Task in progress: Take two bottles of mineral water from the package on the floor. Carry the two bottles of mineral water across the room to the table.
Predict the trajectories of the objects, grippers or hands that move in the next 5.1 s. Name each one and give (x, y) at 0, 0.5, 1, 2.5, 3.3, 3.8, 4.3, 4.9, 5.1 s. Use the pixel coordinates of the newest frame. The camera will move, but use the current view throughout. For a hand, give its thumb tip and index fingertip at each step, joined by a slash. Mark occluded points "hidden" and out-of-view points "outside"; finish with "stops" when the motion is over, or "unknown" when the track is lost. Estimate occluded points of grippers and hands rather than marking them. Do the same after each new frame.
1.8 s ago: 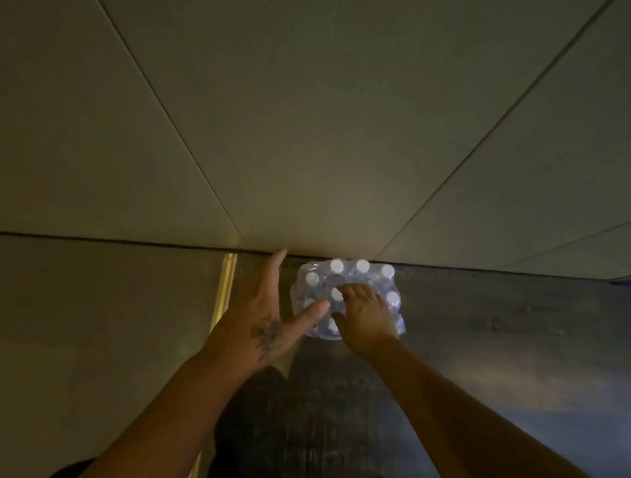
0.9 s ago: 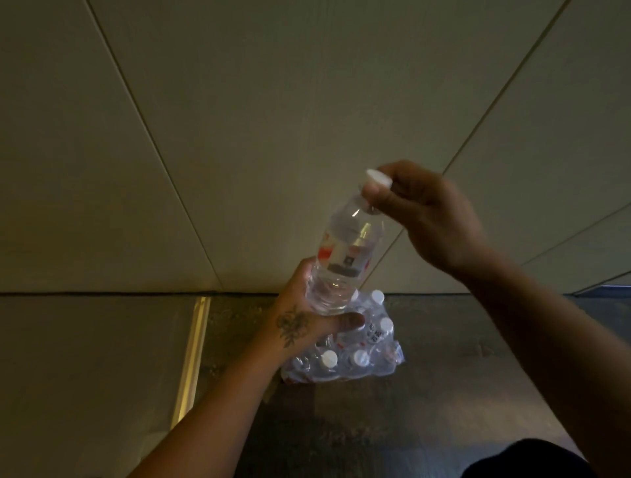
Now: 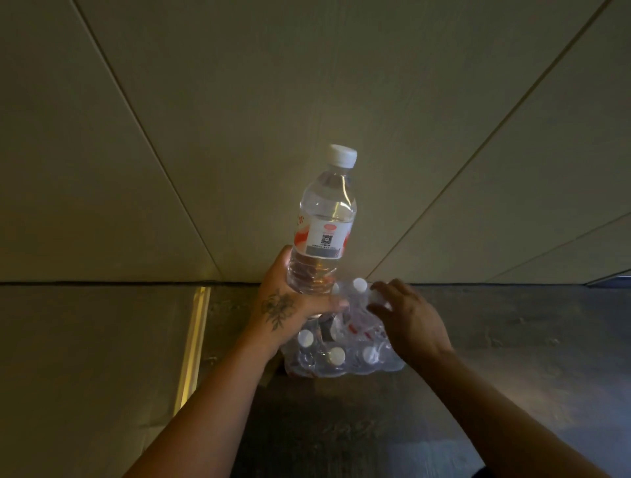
clear water bottle with red-and-white label: (323, 227) (324, 243) (327, 252) hidden hidden hidden hidden hidden hidden
clear water bottle with red-and-white label: (359, 317) (408, 247) (392, 255) hidden hidden hidden hidden hidden hidden
left hand: (348, 305)/(322, 253) (362, 325)/(331, 271) (359, 331)/(331, 271) unknown
right hand: (369, 306)/(370, 290) (468, 197)/(452, 196) (373, 286)/(399, 219) unknown

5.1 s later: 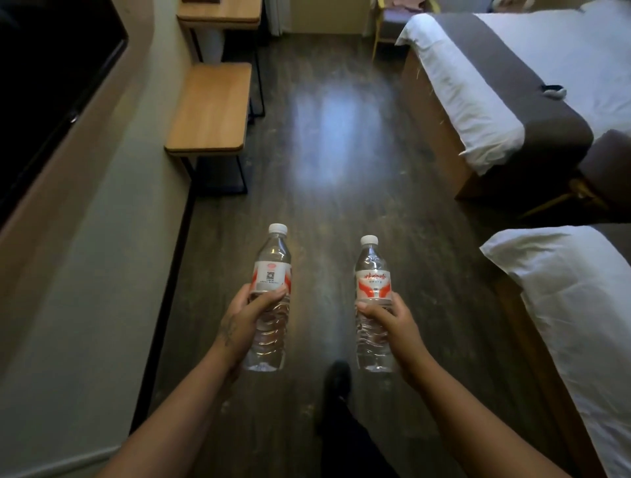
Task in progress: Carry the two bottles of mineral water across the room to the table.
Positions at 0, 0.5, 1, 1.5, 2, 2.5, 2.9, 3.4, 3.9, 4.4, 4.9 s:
clear water bottle with red-and-white label: (270, 298) (291, 126) (292, 45) (301, 5) outside outside outside outside outside outside outside
clear water bottle with red-and-white label: (373, 304) (355, 133) (339, 52) (342, 8) outside outside outside outside outside outside outside
left hand: (281, 291)/(276, 286) (300, 114)/(293, 128) (297, 35)/(294, 48) outside/(303, 11) outside outside outside outside outside outside outside
right hand: (361, 308)/(366, 295) (347, 132)/(350, 133) (332, 47)/(337, 57) (337, 4)/(340, 12) outside outside outside outside outside outside outside

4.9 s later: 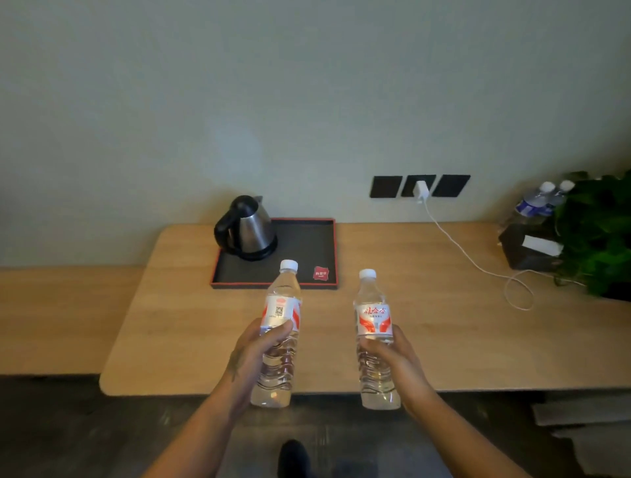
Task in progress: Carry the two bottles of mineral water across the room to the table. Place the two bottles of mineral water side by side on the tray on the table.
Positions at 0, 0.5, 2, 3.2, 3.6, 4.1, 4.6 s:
clear water bottle with red-and-white label: (279, 333) (287, 281) (307, 213) (303, 201) stops
clear water bottle with red-and-white label: (375, 339) (353, 293) (330, 211) (323, 200) stops
left hand: (293, 326)/(289, 322) (297, 274)/(293, 279) (310, 226)/(304, 209) (302, 189)/(306, 183) (306, 188)/(302, 183) stops
right hand: (362, 343)/(367, 328) (342, 299)/(347, 289) (320, 224)/(331, 204) (327, 186)/(326, 181) stops

